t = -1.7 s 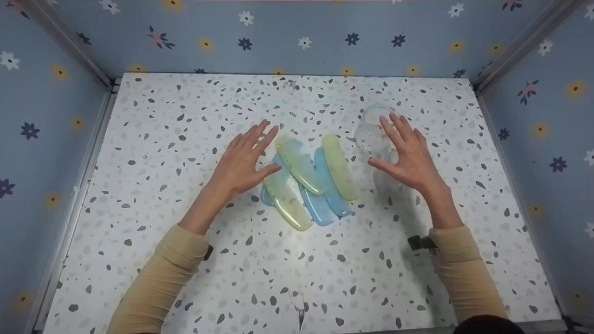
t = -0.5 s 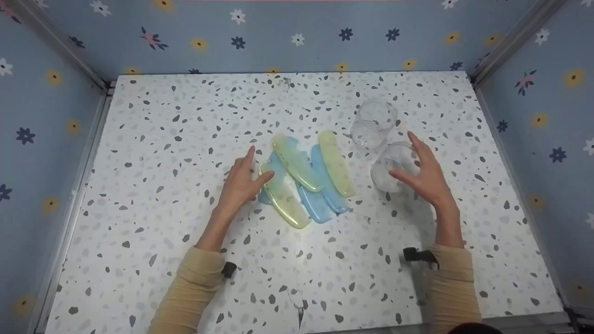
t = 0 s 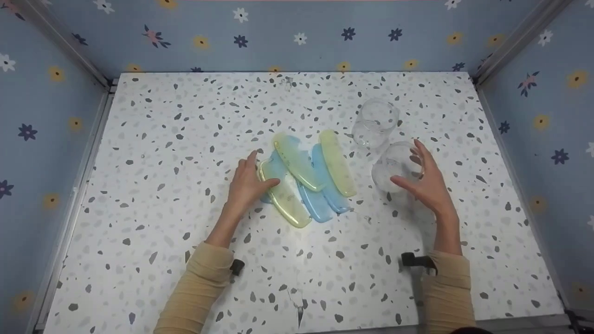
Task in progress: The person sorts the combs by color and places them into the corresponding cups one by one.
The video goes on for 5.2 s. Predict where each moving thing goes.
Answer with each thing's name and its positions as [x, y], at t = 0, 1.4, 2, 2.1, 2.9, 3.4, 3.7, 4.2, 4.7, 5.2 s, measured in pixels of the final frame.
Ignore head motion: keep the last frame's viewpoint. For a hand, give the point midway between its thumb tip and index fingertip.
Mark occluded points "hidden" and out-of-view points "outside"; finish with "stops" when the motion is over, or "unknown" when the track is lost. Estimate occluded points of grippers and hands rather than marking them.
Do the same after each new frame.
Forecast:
yellow-green comb: [285, 198] [285, 195] [293, 175] [297, 167] [339, 134] [366, 127] [374, 131] [376, 142] [371, 149] [364, 155]
clear plastic cup: [395, 167] [387, 166] [382, 167] [381, 167] [375, 167] stops
left hand: [261, 161] [262, 161] [272, 142] [276, 136] [320, 103] [348, 98] [361, 103] [368, 115] [365, 123] [324, 117]
right hand: [397, 155] [385, 155] [380, 154] [378, 155] [370, 155] stops

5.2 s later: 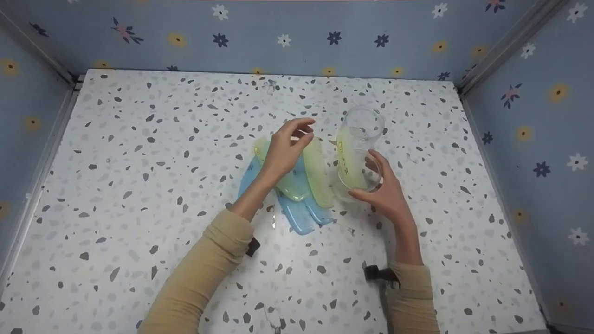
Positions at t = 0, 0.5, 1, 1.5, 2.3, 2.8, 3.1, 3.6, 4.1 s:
left hand: [307, 123] [271, 125] [258, 133] [254, 141] [254, 145] [257, 142] [261, 147] [260, 146] [265, 139]

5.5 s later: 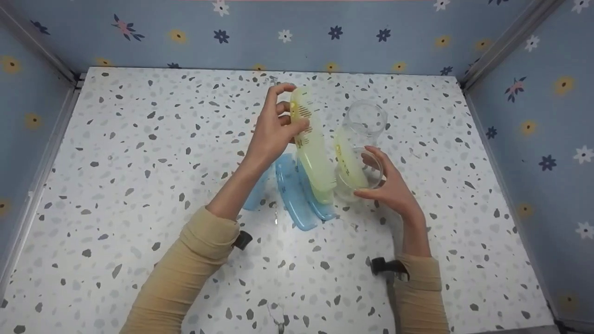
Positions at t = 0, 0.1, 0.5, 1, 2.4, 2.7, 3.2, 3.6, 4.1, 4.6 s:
yellow-green comb: [311, 141] [316, 136] [342, 132] [358, 139] [357, 162] stops
yellow-green comb: [318, 186] [318, 186] [318, 186] [318, 186] [318, 186] [318, 186] [318, 186] [318, 186] [322, 164] [324, 164]
left hand: [296, 99] [301, 96] [327, 91] [351, 101] [326, 112] [314, 116] [306, 133] [306, 143] [309, 148] [312, 156]

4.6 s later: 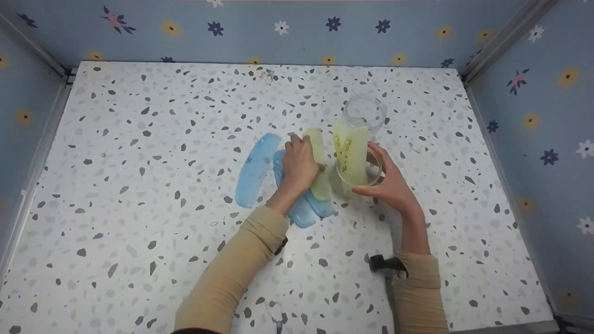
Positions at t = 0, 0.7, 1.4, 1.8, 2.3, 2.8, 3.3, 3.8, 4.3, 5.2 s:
yellow-green comb: [341, 152] [341, 152] [341, 152] [341, 152] [341, 152] [341, 152] [341, 152] [341, 152] [341, 152] [356, 152]
yellow-green comb: [318, 165] [316, 163] [310, 155] [308, 142] [320, 122] [343, 120] [368, 137] [368, 157] [356, 152] [361, 149]
left hand: [310, 152] [300, 141] [296, 136] [294, 125] [305, 109] [327, 110] [352, 125] [359, 135] [321, 123] [248, 145]

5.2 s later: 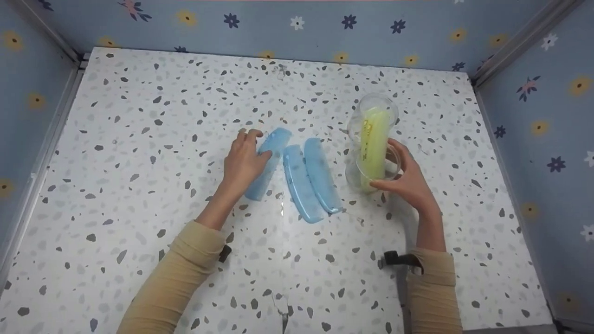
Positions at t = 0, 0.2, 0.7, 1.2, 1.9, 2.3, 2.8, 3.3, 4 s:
yellow-green comb: [370, 149] [375, 149] [390, 145] [402, 142] [410, 137] stops
yellow-green comb: [373, 150] [378, 149] [393, 146] [405, 142] [413, 138] [416, 134] stops
yellow-green comb: [376, 147] [381, 146] [396, 142] [408, 138] [416, 134] [419, 130] stops
clear plastic cup: [374, 166] [377, 166] [390, 163] [401, 159] [406, 155] stops
left hand: [260, 139] [258, 144] [259, 154] [259, 155] [253, 155] stops
right hand: [371, 157] [375, 156] [390, 152] [401, 147] [409, 142] [416, 138] [433, 105] [381, 93] [357, 102]

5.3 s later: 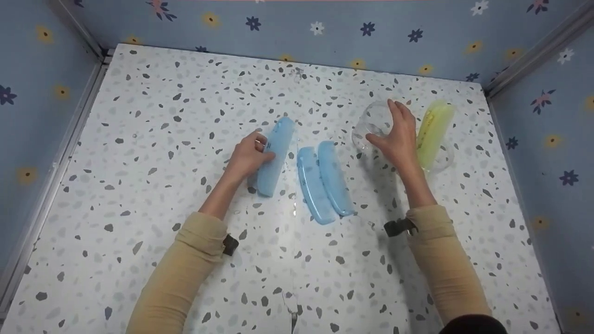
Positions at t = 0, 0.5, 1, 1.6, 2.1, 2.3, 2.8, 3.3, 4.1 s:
light blue comb: [275, 156] [284, 135] [297, 120] [312, 114] [322, 109] [330, 107] [347, 108] [366, 117] [362, 137]
clear plastic cup: [377, 127] [371, 132] [367, 140] [363, 146] [363, 151] [363, 153] [362, 158] [362, 163] [362, 164]
left hand: [264, 144] [273, 125] [285, 115] [300, 111] [310, 108] [317, 107] [334, 107] [351, 113] [351, 125]
right hand: [372, 113] [365, 121] [361, 129] [358, 135] [357, 140] [357, 142] [358, 149] [358, 153] [358, 155]

